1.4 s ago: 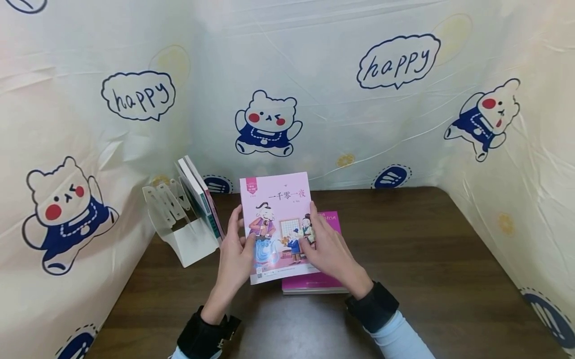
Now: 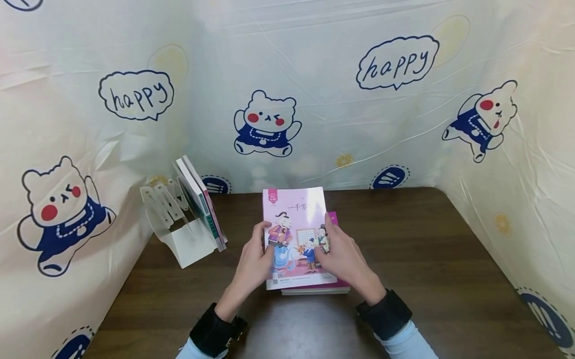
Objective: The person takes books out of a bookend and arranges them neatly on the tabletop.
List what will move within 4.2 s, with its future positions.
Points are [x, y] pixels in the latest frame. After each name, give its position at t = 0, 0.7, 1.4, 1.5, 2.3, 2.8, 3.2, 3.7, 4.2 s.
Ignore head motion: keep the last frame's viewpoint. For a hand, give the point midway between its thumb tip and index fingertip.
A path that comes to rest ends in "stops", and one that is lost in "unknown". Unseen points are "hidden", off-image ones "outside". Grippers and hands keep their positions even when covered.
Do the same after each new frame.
light pink illustrated storybook: [297, 237] [305, 241] [311, 243] stops
left hand: [264, 234] [273, 239] [279, 241] [280, 241] [282, 244] stops
right hand: [311, 232] [318, 235] [324, 238] [324, 239] [322, 242] [322, 243] stops

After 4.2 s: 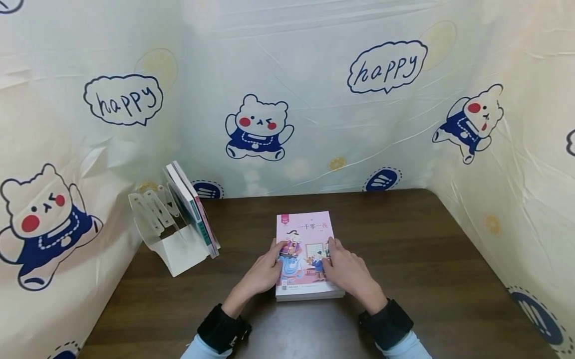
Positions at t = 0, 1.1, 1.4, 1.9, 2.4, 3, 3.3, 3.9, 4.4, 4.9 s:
left hand: [277, 251] [277, 255] [277, 256] [277, 257] [267, 256] [212, 235] [194, 230] [191, 219] [186, 217] [187, 216]

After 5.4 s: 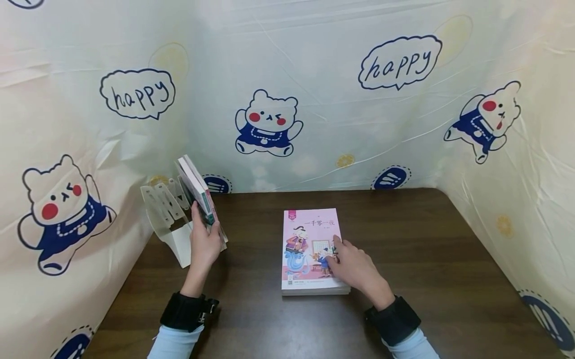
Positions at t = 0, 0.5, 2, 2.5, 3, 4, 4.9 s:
teal and white JINGDIAN book: [199, 198] [199, 198] [199, 202] [198, 204] [198, 207] [196, 210] [193, 211]
left hand: [196, 210] [196, 212] [197, 215] [196, 216] [195, 216] [190, 218] [188, 219]

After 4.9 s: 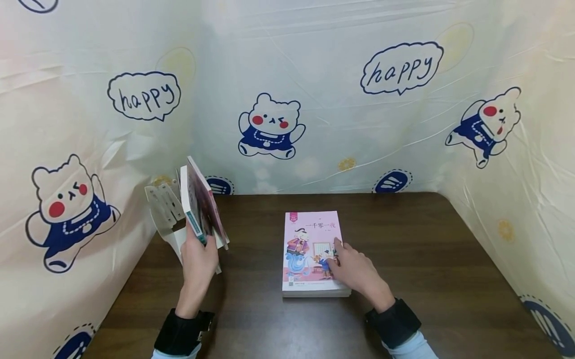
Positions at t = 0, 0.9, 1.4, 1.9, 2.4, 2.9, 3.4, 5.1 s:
teal and white JINGDIAN book: [196, 211] [193, 212] [192, 211] [192, 212] [192, 214] [194, 218] [199, 221] [238, 222]
left hand: [191, 219] [188, 224] [188, 226] [189, 228] [188, 233] [190, 239] [195, 244] [225, 235]

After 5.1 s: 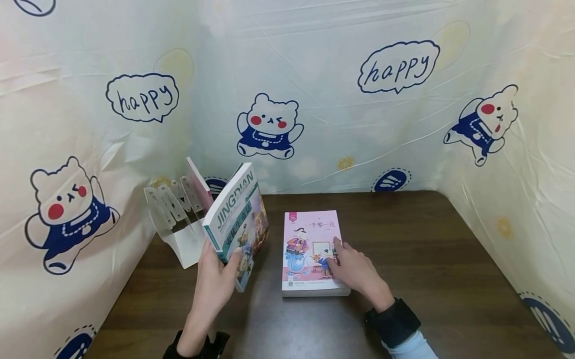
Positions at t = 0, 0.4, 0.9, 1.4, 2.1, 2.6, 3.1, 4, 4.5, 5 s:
teal and white JINGDIAN book: [237, 222] [241, 220] [245, 219] [249, 217] [256, 219] [257, 219] [259, 220] [263, 221] [263, 222] [270, 223]
left hand: [224, 236] [226, 233] [229, 229] [231, 226] [232, 223] stops

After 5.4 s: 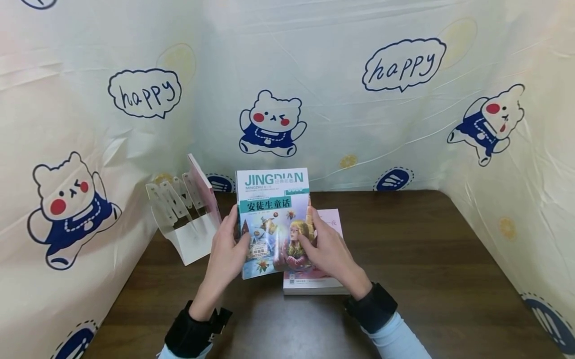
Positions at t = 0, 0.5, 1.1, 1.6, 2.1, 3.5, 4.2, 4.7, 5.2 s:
teal and white JINGDIAN book: [275, 221] [279, 223] [289, 225] [295, 228] [302, 232] [314, 242] stops
left hand: [234, 217] [238, 218] [249, 220] [258, 224] [266, 228] [279, 235] stops
right hand: [294, 221] [298, 223] [307, 225] [312, 228] [319, 231] [330, 241] stops

